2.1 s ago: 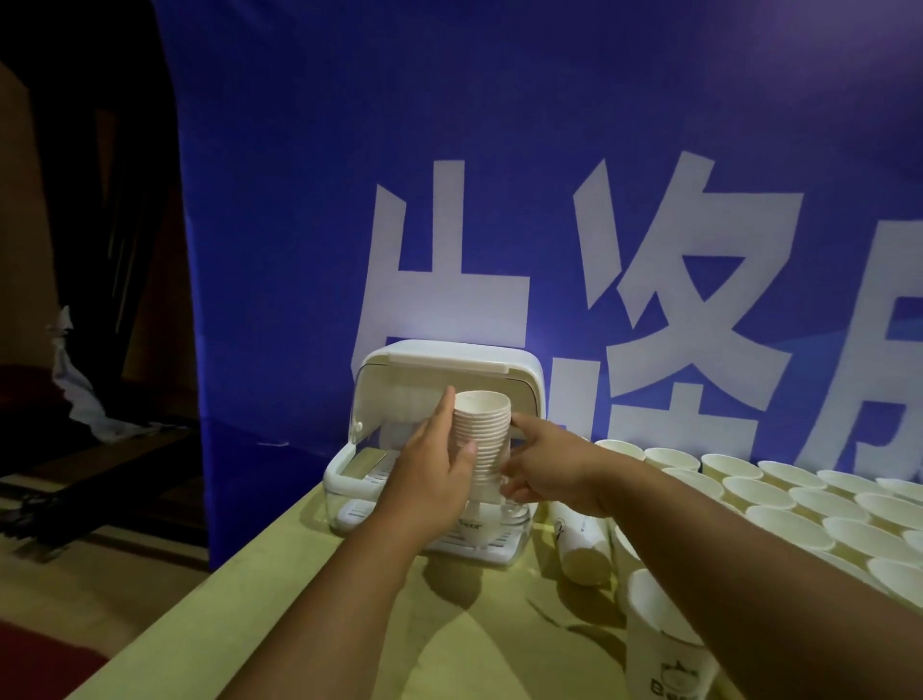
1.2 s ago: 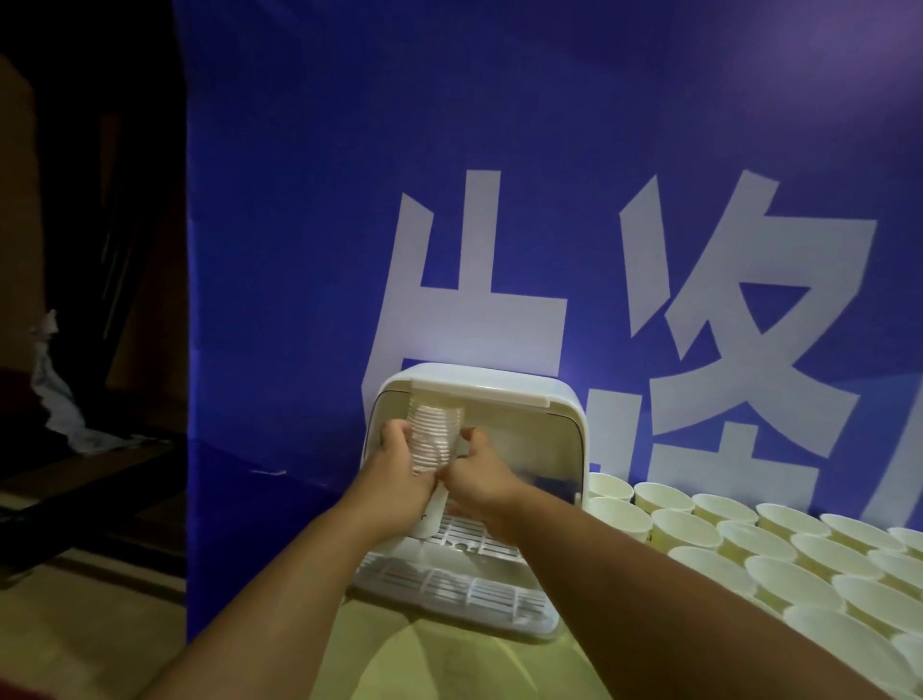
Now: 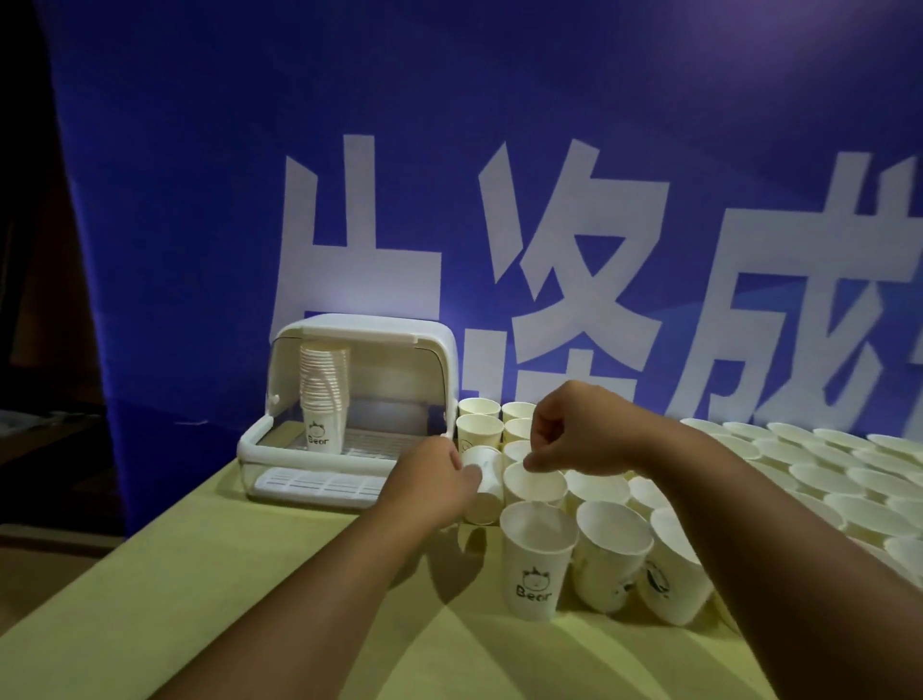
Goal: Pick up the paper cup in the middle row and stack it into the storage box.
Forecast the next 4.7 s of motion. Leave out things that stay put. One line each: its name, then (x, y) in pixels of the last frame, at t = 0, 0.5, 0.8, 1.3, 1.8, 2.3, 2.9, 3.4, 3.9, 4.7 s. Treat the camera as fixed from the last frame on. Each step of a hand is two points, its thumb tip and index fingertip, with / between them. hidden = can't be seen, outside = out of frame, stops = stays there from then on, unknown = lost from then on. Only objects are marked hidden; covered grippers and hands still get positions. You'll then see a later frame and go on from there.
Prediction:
paper cup with bear print: (537, 563) (537, 563) (543, 576) (473, 523) (369, 416) (399, 451) (408, 463) stops
white printed paper cup: (535, 488) (535, 488) (513, 490) (512, 461) (456, 368) (417, 370) (408, 409) (405, 441) stops
paper cup with round logo: (609, 556) (609, 556) (609, 556) (609, 556) (609, 556) (609, 556) (609, 556) (609, 556) (609, 556) (559, 535)
paper cup with round logo: (596, 489) (596, 489) (596, 489) (596, 489) (596, 489) (596, 489) (596, 489) (596, 489) (596, 489) (612, 525)
left hand: (477, 463)/(466, 470) (505, 487)/(516, 498) (488, 504)/(526, 526) (443, 485)/(455, 489) (351, 410)/(352, 415) (381, 435)/(384, 434) (370, 431)/(373, 414) (373, 437)/(386, 421) (451, 451)/(454, 445) (543, 505)/(532, 518)
right hand: (524, 459)/(532, 454) (563, 483)/(541, 465) (545, 500)/(531, 477) (535, 434)/(527, 428) (478, 355)/(472, 349) (434, 374)/(427, 351) (429, 412)/(418, 388) (421, 437)/(422, 420) (485, 414)/(480, 410) (595, 502)/(600, 496)

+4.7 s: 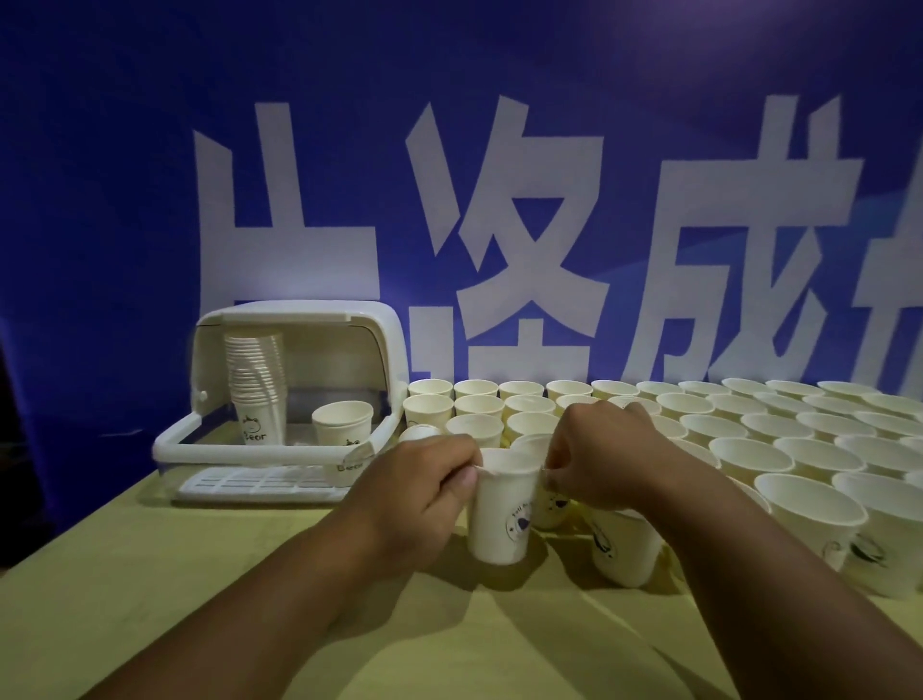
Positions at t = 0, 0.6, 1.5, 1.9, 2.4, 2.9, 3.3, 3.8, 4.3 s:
paper cup with round logo: (503, 505) (321, 357) (347, 423) (345, 437) hidden hidden hidden hidden hidden
paper cup with round logo: (544, 483) (436, 389) (350, 349) (337, 386) (337, 419) stops
white paper cup with dark logo: (627, 546) (627, 546) (627, 546) (627, 546) (627, 546) (627, 546) (627, 546) (627, 546) (551, 495)
left hand: (476, 472)/(466, 488) (290, 370)/(297, 382) (331, 421)/(334, 431) (324, 409)/(313, 385) (317, 418)/(319, 402) (353, 409)/(353, 417) (464, 456)/(466, 460) (579, 532)/(612, 493) (516, 489)/(520, 487)
right hand: (539, 466)/(545, 461) (451, 372)/(443, 364) (367, 342)/(363, 327) (362, 389)/(348, 374) (355, 425)/(352, 408) (423, 391)/(421, 388) (573, 427)/(573, 416) (556, 454)/(574, 443) (541, 416)/(549, 410)

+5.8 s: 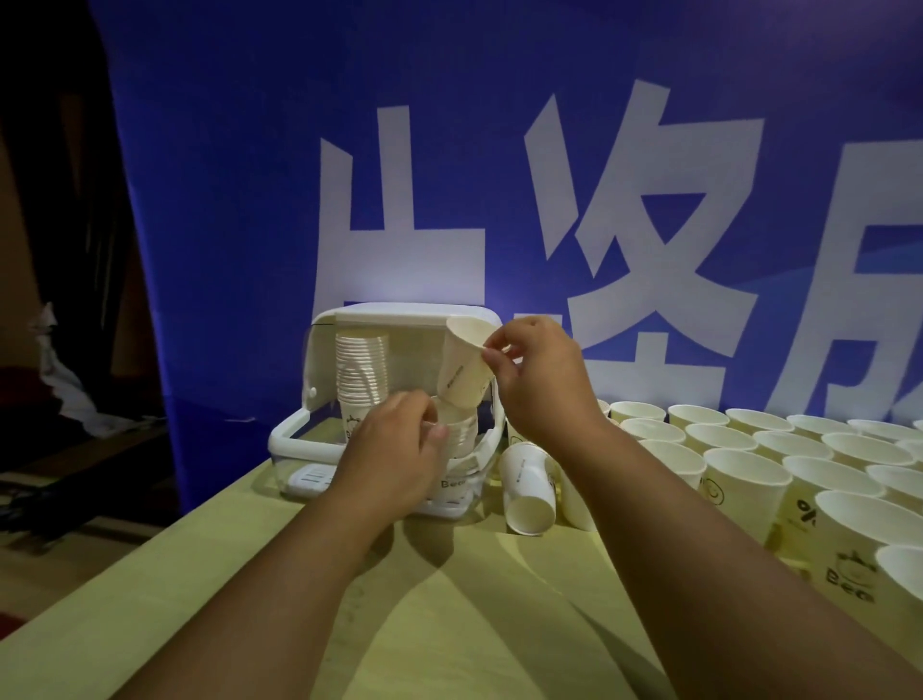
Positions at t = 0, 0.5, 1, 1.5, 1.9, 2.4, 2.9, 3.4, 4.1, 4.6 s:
white printed paper cup: (464, 364) (445, 413) hidden hidden hidden hidden hidden hidden hidden hidden
paper cup with bear print: outside outside outside outside outside (733, 565) (515, 381) (442, 371) (454, 417) hidden
paper cup with bear print: hidden hidden hidden outside outside (897, 567) (637, 430) (542, 349) (463, 373) (453, 388)
left hand: (443, 418)/(440, 412) (425, 429)/(424, 376) (474, 428)/(472, 425) (733, 534)/(715, 539) outside (717, 531)/(715, 552) (475, 366)/(472, 390) (419, 369)/(418, 380) (428, 412)/(424, 350) (421, 424)/(424, 342)
right hand: (486, 348)/(484, 343) (473, 441)/(448, 419) (507, 435)/(501, 429) (860, 513)/(855, 515) outside (916, 533)/(895, 531) (662, 405)/(651, 403) (579, 343)/(570, 337) (491, 397)/(480, 371) (477, 401)/(465, 358)

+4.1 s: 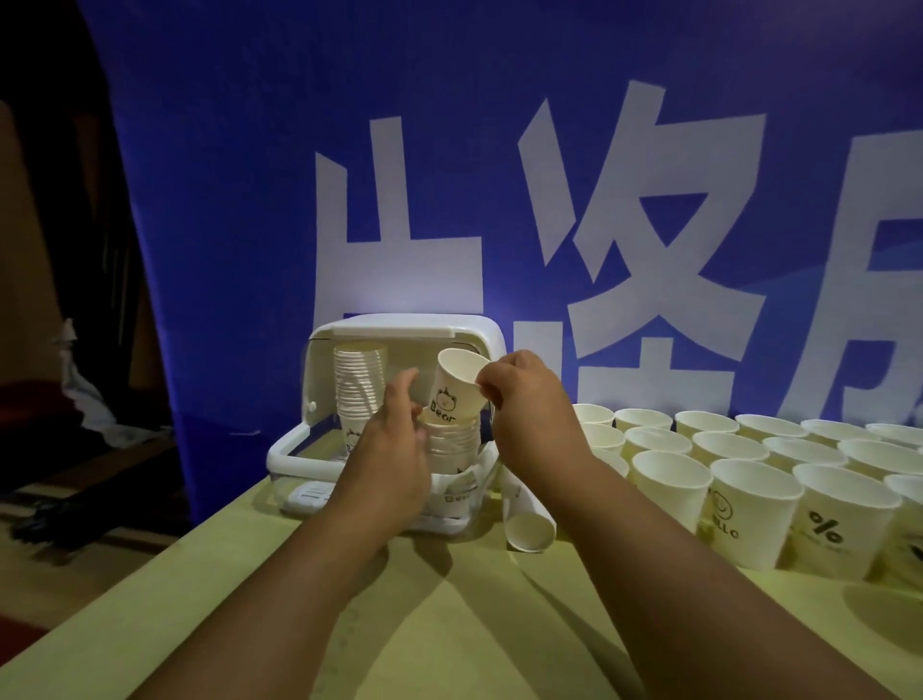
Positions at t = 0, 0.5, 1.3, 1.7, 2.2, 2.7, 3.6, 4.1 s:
paper cup with bear print: (457, 387) (447, 403) (450, 425) (450, 425) (450, 425) (450, 425) hidden hidden
white printed paper cup: outside outside outside outside outside outside (482, 375) (426, 392)
paper cup with whale logo: outside outside outside outside outside outside (584, 408) (502, 353)
left hand: (423, 427)/(417, 365) (417, 439)/(417, 356) (431, 445)/(430, 421) (605, 511)/(601, 528) outside outside (454, 376)/(456, 396) (409, 391)/(408, 400)
right hand: (487, 410)/(475, 384) (472, 415)/(460, 371) (491, 453)/(491, 413) (752, 506)/(738, 495) outside outside (606, 389)/(599, 384) (526, 339)/(523, 333)

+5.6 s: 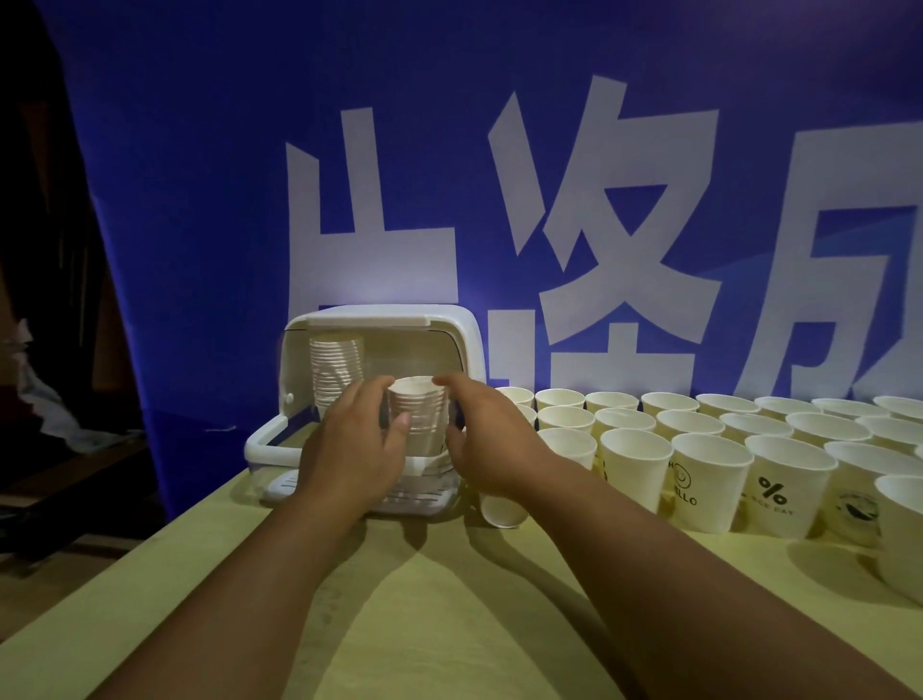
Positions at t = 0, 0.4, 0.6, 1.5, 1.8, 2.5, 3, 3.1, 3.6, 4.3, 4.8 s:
paper cup with percent sign: (903, 534) (903, 534) (903, 534) (903, 534) (911, 540) (697, 449) (475, 346) (444, 337) (406, 375) (428, 401) hidden
paper cup with percent sign: outside outside outside outside outside (799, 431) (587, 357) (560, 344) (493, 332) (431, 341) (422, 369)
left hand: (405, 411)/(393, 378) (432, 423)/(415, 452) (471, 431)/(451, 458) outside outside (687, 423)/(676, 449) (454, 355)/(451, 374) (426, 358)/(427, 371) (387, 375)/(384, 378) (446, 416)/(388, 334) (436, 410)/(389, 328)
right hand: (439, 434)/(432, 373) (478, 403)/(470, 394) (523, 423)/(517, 412) outside outside (818, 407)/(797, 401) (603, 345)/(598, 334) (575, 335)/(572, 325) (513, 324)/(512, 315) (459, 347)/(454, 330) (439, 400)/(436, 337)

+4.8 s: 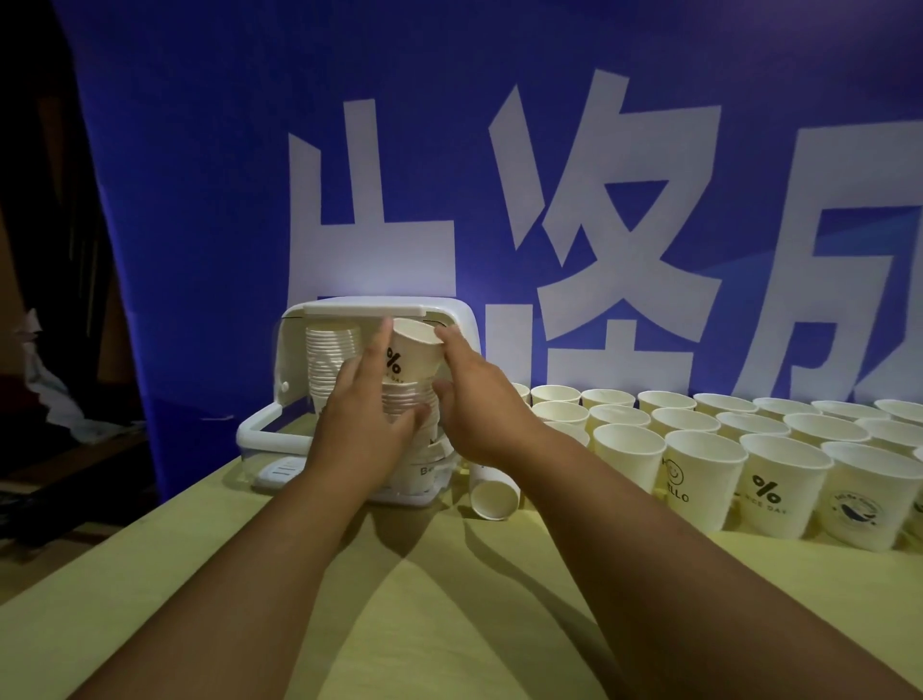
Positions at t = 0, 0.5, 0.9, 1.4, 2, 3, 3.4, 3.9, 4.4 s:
paper cup with percent sign: (412, 355) (406, 384) (422, 384) (422, 384) (422, 384) (422, 384) (422, 384) hidden hidden
paper cup with whale logo: outside outside outside outside outside outside (680, 412) (454, 347) (387, 344)
white paper cup: outside outside outside outside outside outside (782, 426) (557, 356) (454, 312)
left hand: (427, 399)/(382, 314) (414, 391)/(396, 362) (439, 408)/(430, 385) (606, 462)/(594, 483) outside outside (681, 396)/(660, 408) (439, 346)/(434, 359) (365, 349)/(367, 363)
right hand: (430, 387)/(428, 325) (437, 431)/(422, 356) (489, 394)/(486, 392) (713, 464)/(702, 466) outside outside (790, 389)/(775, 388) (564, 350)/(561, 345) (466, 312)/(466, 301)

